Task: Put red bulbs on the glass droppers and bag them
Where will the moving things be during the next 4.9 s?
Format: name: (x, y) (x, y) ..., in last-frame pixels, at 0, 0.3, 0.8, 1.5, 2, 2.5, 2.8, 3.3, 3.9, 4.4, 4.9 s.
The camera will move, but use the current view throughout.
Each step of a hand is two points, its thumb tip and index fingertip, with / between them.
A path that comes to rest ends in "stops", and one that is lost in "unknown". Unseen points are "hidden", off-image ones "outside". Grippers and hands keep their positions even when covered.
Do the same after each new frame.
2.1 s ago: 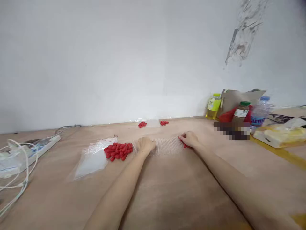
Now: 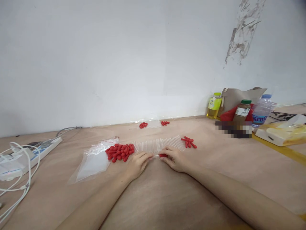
red rubber bulb: (163, 155) (163, 155) (163, 159) (165, 153) (164, 157) (164, 159) (166, 158) (166, 155) (167, 145) (178, 130) (178, 136)
clear glass dropper tube: (156, 156) (156, 156) (157, 160) (157, 154) (156, 158) (156, 159) (157, 159) (156, 158) (157, 153) (181, 140) (182, 144)
left hand: (151, 159)/(155, 156) (149, 159)/(156, 156) (151, 162)/(158, 161) (151, 158)/(153, 154) (151, 159)/(153, 158) (152, 160)/(152, 160) (153, 160)/(153, 160) (152, 160)/(153, 161) (155, 163)/(155, 157) (152, 159)/(154, 156) (152, 159)/(154, 158)
right hand: (163, 158)/(158, 155) (163, 157)/(158, 157) (162, 161)/(159, 161) (162, 155)/(160, 156) (162, 159)/(161, 159) (162, 160)/(161, 160) (161, 163)/(160, 160) (162, 159)/(161, 158) (162, 149)/(163, 145) (178, 132)/(178, 131) (179, 134)/(180, 132)

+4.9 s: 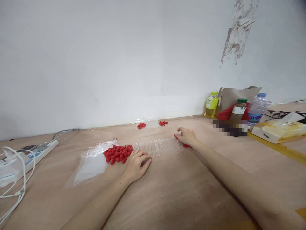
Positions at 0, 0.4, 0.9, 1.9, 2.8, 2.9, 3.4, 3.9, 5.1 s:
red rubber bulb: hidden (186, 137) (185, 136) (169, 140) (163, 155) (163, 156) (163, 158) (164, 157) (164, 153)
clear glass dropper tube: hidden hidden hidden (153, 146) (155, 155) (155, 156) (155, 159) (154, 158) (155, 156)
left hand: (150, 160)/(152, 159) (150, 160)/(152, 160) (152, 150)/(150, 151) (154, 148)/(154, 149) (149, 158)/(154, 157) (149, 159)/(154, 158) (152, 161)/(155, 162) (152, 160)/(154, 158) (152, 160)/(153, 161)
right hand: (177, 134)/(178, 132) (182, 139)/(185, 140) (183, 136)/(183, 139) (170, 142)/(168, 140) (162, 158)/(158, 157) (162, 159)/(158, 158) (160, 161)/(159, 161) (161, 159)/(161, 159) (161, 157)/(158, 154)

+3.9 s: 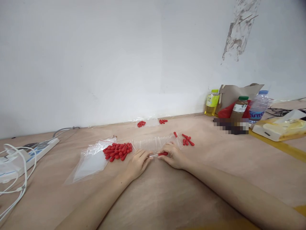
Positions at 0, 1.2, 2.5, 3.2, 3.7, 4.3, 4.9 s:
red rubber bulb: (163, 154) (163, 150) (179, 135) stops
clear glass dropper tube: (153, 155) (155, 154) (183, 142) hidden hidden hidden hidden
red rubber bulb: hidden (189, 138) (189, 138) (190, 138) (186, 135) (166, 144) (163, 150)
clear glass dropper tube: hidden hidden hidden hidden hidden (153, 146) (155, 152)
left hand: (151, 158)/(153, 156) (151, 157)/(152, 158) (150, 157)/(150, 158) (157, 143)/(153, 144) (161, 140)/(159, 142) (152, 148)/(153, 148) (149, 156)/(155, 155)
right hand: (160, 157)/(159, 156) (160, 154)/(157, 152) (188, 132)/(190, 134) (191, 142)/(191, 140) (183, 138)/(184, 136) (164, 146)/(162, 145) (162, 153)/(159, 152)

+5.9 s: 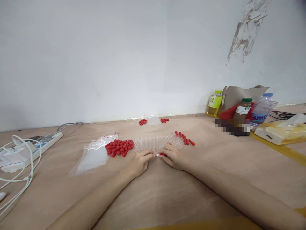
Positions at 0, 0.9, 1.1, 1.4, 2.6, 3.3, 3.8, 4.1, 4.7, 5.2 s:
red rubber bulb: (163, 154) (165, 152) (165, 153) (163, 154) (181, 134) stops
clear glass dropper tube: (157, 155) (156, 153) (157, 154) (156, 156) (183, 143) hidden hidden hidden hidden hidden
red rubber bulb: hidden hidden hidden (184, 137) (184, 137) (186, 136) (188, 135) (186, 138) (163, 148) (162, 151)
clear glass dropper tube: hidden hidden hidden hidden hidden hidden hidden (157, 134) (155, 149) (155, 153)
left hand: (150, 157)/(157, 158) (152, 155)/(154, 155) (153, 156)/(155, 156) (153, 157)/(155, 157) (154, 157)/(157, 158) (157, 141)/(153, 141) (160, 138)/(155, 137) (159, 134)/(157, 136) (150, 153)/(154, 152) (151, 155)/(154, 155)
right hand: (161, 156)/(157, 155) (163, 155)/(162, 154) (162, 156)/(162, 156) (161, 157)/(160, 156) (181, 130)/(184, 130) unknown

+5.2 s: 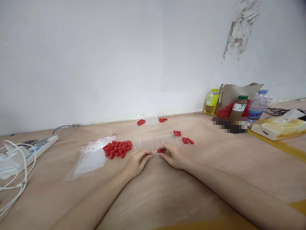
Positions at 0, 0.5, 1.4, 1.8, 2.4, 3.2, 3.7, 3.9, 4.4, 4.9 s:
red rubber bulb: (161, 151) (162, 154) (162, 157) (161, 149) (184, 128) (183, 134) stops
clear glass dropper tube: (154, 153) (155, 155) (156, 158) (155, 152) (186, 139) hidden hidden hidden hidden hidden
red rubber bulb: hidden hidden hidden hidden (192, 142) (192, 142) (190, 137) (189, 139) (174, 148) (164, 148)
clear glass dropper tube: hidden hidden hidden hidden hidden hidden hidden hidden (154, 136) (154, 149)
left hand: (150, 156)/(153, 155) (149, 158)/(155, 158) (151, 160)/(157, 159) (153, 157)/(157, 153) (152, 158)/(155, 154) (150, 154)/(147, 158) (159, 142)/(157, 142) (160, 142)/(157, 142) (150, 140)/(150, 142) (145, 152)/(151, 150)
right hand: (161, 154)/(158, 152) (162, 156)/(157, 156) (160, 160)/(157, 159) (159, 153)/(156, 152) (180, 125)/(184, 127) (189, 139)/(196, 144) (189, 134)/(191, 138) (184, 138)/(185, 140) (176, 150)/(172, 147) (164, 151)/(159, 147)

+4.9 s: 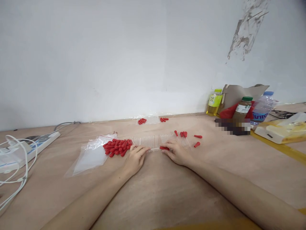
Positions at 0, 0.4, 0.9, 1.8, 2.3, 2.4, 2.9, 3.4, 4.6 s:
red rubber bulb: (164, 148) (163, 149) (163, 153) (162, 155) (166, 138) (172, 128) (182, 132) (186, 133) (186, 133)
clear glass dropper tube: (154, 149) (155, 150) (156, 154) (156, 156) (158, 147) (170, 141) hidden hidden hidden
red rubber bulb: (198, 136) (198, 136) (198, 136) (198, 136) (198, 136) (198, 136) (198, 136) (191, 130) (182, 158)
left hand: (145, 152)/(151, 150) (147, 153)/(153, 150) (147, 154)/(155, 153) (151, 157)/(156, 156) (153, 158)/(156, 149) (152, 156)/(155, 147) (153, 157)/(156, 153) (153, 157)/(155, 156) (160, 138)/(156, 138)
right hand: (164, 151)/(160, 147) (163, 151)/(158, 150) (163, 154)/(158, 154) (161, 158)/(158, 157) (164, 140)/(163, 134) (171, 129)/(170, 125) (178, 131)/(179, 128) (196, 132)/(192, 131) (175, 154)/(172, 152)

